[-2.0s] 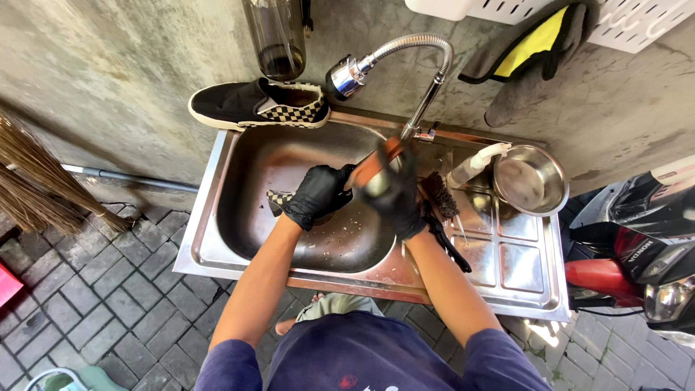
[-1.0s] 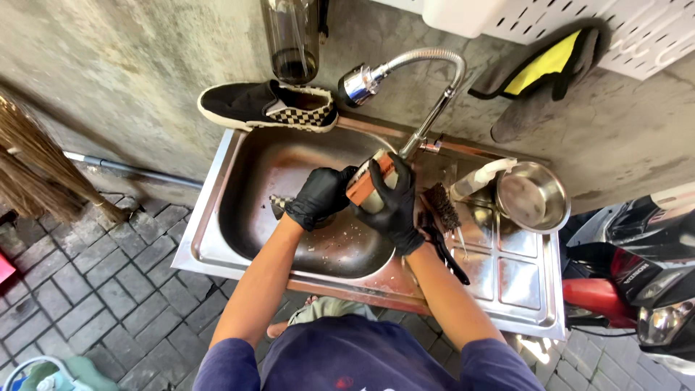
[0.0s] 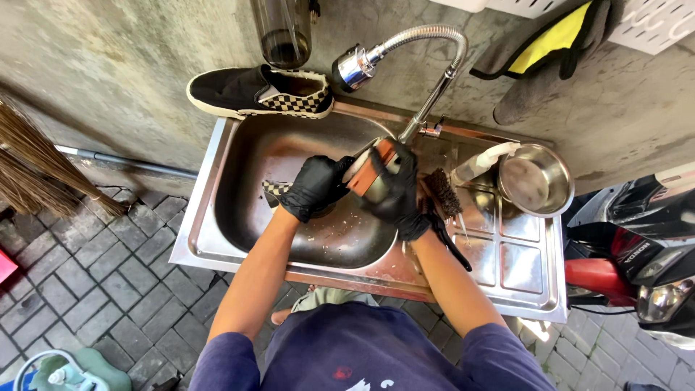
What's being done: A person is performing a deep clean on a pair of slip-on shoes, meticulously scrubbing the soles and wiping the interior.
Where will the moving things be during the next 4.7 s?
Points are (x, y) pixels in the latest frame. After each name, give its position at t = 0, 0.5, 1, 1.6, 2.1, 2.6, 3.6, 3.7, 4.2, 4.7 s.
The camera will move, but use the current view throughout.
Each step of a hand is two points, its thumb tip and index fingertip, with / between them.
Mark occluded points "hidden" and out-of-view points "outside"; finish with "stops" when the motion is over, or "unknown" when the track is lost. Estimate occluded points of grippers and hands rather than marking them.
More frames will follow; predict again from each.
orange wooden scrub brush: (370, 167) (364, 172) (379, 162) (364, 176) (369, 174) (416, 142) (405, 150) (368, 175) (380, 167) (387, 163)
left hand: (348, 185)/(349, 158) (344, 184)/(348, 159) (346, 182)/(349, 160) (349, 181)/(348, 157) (353, 183)/(351, 162) (353, 185)/(359, 163) (357, 179)/(362, 156) (351, 182)/(357, 157) (360, 187)/(361, 166) (360, 186)/(359, 161)
right hand: (351, 200)/(371, 148) (344, 198)/(364, 147) (359, 183)/(382, 145) (344, 210)/(362, 158) (348, 204)/(370, 154) (391, 150)/(420, 126) (375, 169)/(421, 129) (349, 208)/(367, 157) (355, 200)/(392, 144) (360, 180)/(405, 135)

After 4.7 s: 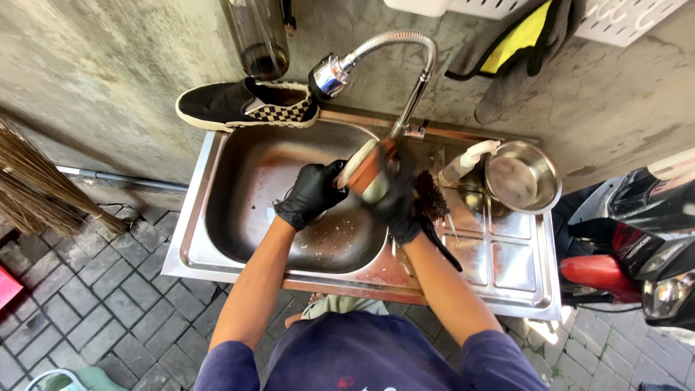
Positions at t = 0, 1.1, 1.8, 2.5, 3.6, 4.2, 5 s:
black checkered slip-on shoe: (343, 180) (336, 178) (338, 183) (334, 182) (335, 183) (326, 191) (325, 194)
orange wooden scrub brush: (370, 166) (362, 169) (385, 150) (371, 154) (360, 168) (395, 152) (346, 182)
left hand: (348, 189)/(346, 165) (343, 187)/(342, 163) (343, 192)/(340, 169) (337, 192)/(335, 169) (339, 193)/(336, 172) (328, 186)/(329, 162) (334, 202)/(335, 175)
right hand: (345, 184)/(387, 139) (339, 202)/(365, 149) (360, 165)/(397, 124) (329, 201)/(354, 151) (344, 185)/(373, 136) (417, 158)/(399, 166) (337, 192)/(348, 150)

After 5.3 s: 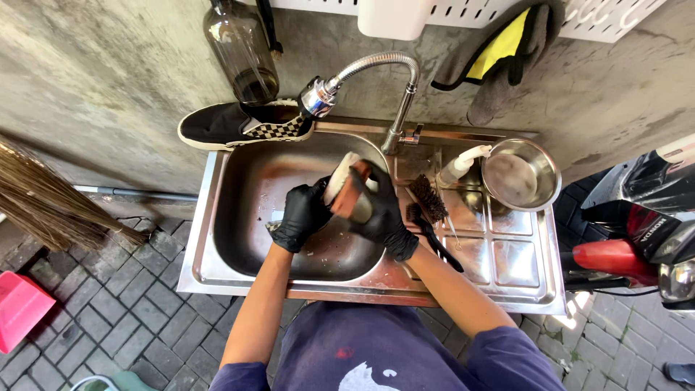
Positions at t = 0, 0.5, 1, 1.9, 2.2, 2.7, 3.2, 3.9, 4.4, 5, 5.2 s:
orange wooden scrub brush: (350, 190) (378, 168) (385, 162) (383, 163) (356, 161) (351, 165) (340, 170) (335, 190) (333, 183) (342, 172) (339, 178)
left hand: (335, 204)/(329, 181) (336, 206)/(334, 184) (336, 196)/(326, 171) (328, 201)/(318, 181) (335, 202)/(324, 185) (327, 204)/(320, 187) (323, 198)/(316, 184) (327, 192)/(319, 175) (332, 196)/(327, 178) stops
right hand: (333, 230)/(353, 162) (369, 183)/(391, 145) (405, 163)/(380, 161) (381, 171)/(404, 148) (333, 182)/(356, 138) (324, 205)/(337, 151) (328, 190)/(345, 143) (322, 214)/(332, 168) (324, 209)/(326, 165) (333, 188)/(344, 146) (330, 208)/(336, 161)

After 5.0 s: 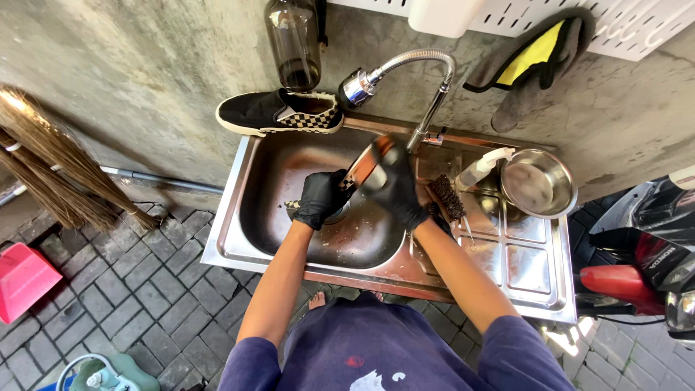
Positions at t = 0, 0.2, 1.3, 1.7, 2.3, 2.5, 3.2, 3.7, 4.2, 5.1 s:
black checkered slip-on shoe: (347, 182) (348, 184) (348, 183) (352, 182) (348, 184) (354, 183) (355, 182) (368, 174) (376, 182) (375, 181)
orange wooden scrub brush: (370, 161) (367, 167) (368, 165) (396, 146) (369, 174) (390, 156) (391, 168) (432, 162) (454, 174) (426, 175)
left hand: (351, 189)/(346, 176) (353, 190)/(351, 176) (353, 191)/(350, 174) (352, 192)/(348, 179) (353, 191)/(350, 179) (366, 189)/(359, 179) (359, 191)/(353, 176) (370, 188)/(366, 172) (376, 192)/(370, 181) (375, 192)/(368, 180)
right hand: (359, 176)/(376, 135) (355, 195)/(366, 150) (365, 174)/(383, 132) (371, 157)/(398, 125) (347, 203)/(368, 156) (365, 173)/(393, 139) (380, 181)/(398, 145) (468, 165)/(424, 150) (481, 168)/(463, 156) (416, 176)/(435, 181)

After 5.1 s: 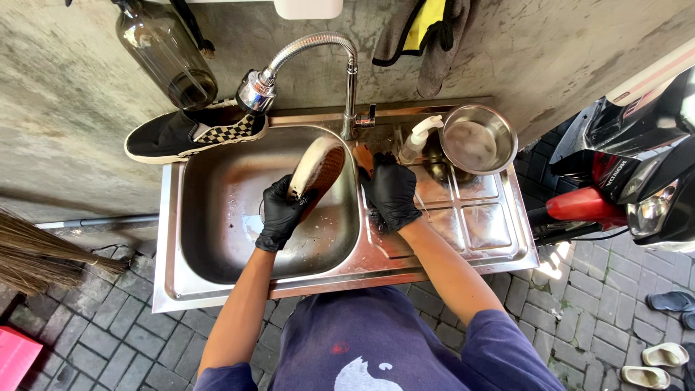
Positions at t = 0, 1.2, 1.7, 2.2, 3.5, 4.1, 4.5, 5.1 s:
black checkered slip-on shoe: (315, 179) (331, 175) (311, 177) (301, 176) (276, 183) (293, 180) (302, 176) (295, 173)
orange wooden scrub brush: (364, 160) (373, 170) stops
gray and yellow microfiber cloth: (426, 35) (426, 25) (467, 30) (320, 132) (298, 162) (323, 138) (305, 217) (324, 171)
left hand: (318, 190)/(307, 180) (336, 190)/(325, 176) (314, 194)/(301, 181) (314, 184)/(300, 172) (293, 184)/(285, 173) (295, 189)/(293, 169) (291, 191)/(287, 179) (307, 191)/(297, 181)
right hand: (353, 164)/(375, 163) (441, 20)/(454, 13) (478, 24)/(488, 6) (339, 129)/(346, 104) (287, 193)/(280, 170) (311, 131)/(310, 117) (295, 238)/(285, 217) (303, 197)/(300, 182)

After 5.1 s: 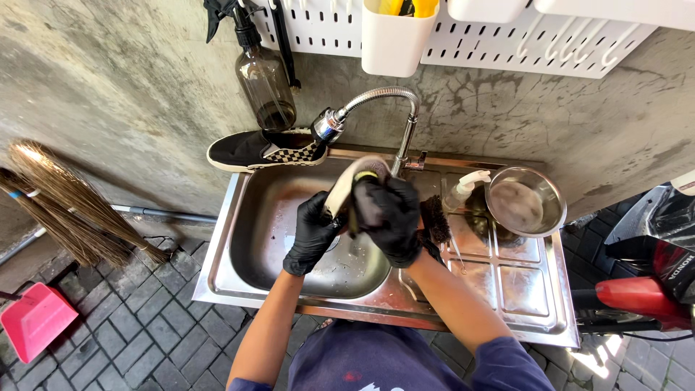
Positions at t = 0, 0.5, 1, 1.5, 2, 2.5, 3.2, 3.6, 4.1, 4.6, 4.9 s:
black checkered slip-on shoe: (342, 198) (342, 202) (340, 201) (346, 206) (345, 205) (348, 209) (349, 213) (351, 203) (354, 202) (322, 207) (323, 208)
gray and yellow microfiber cloth: (368, 201) (352, 186) (373, 201) (354, 198) (369, 196) (391, 183) (360, 215) (404, 204) (387, 225) (367, 228) (371, 225)
left hand: (349, 216)/(343, 205) (351, 205)/(341, 191) (346, 207)/(336, 182) (357, 211)/(347, 183) (355, 208)/(353, 188) (352, 205)/(344, 187) (349, 226)/(345, 185) (347, 218)/(357, 184) (348, 206)/(348, 193) (338, 205)/(338, 194) (332, 203)/(334, 192)
right hand: (346, 221)/(346, 206) (348, 196)/(348, 168) (361, 200)/(369, 167) (335, 186)/(364, 141) (355, 174)/(368, 152) (412, 168)/(401, 157) (352, 190)/(358, 164) (402, 176)/(390, 171) (400, 197)/(379, 199) (372, 201)/(363, 182) (364, 209)/(368, 184)

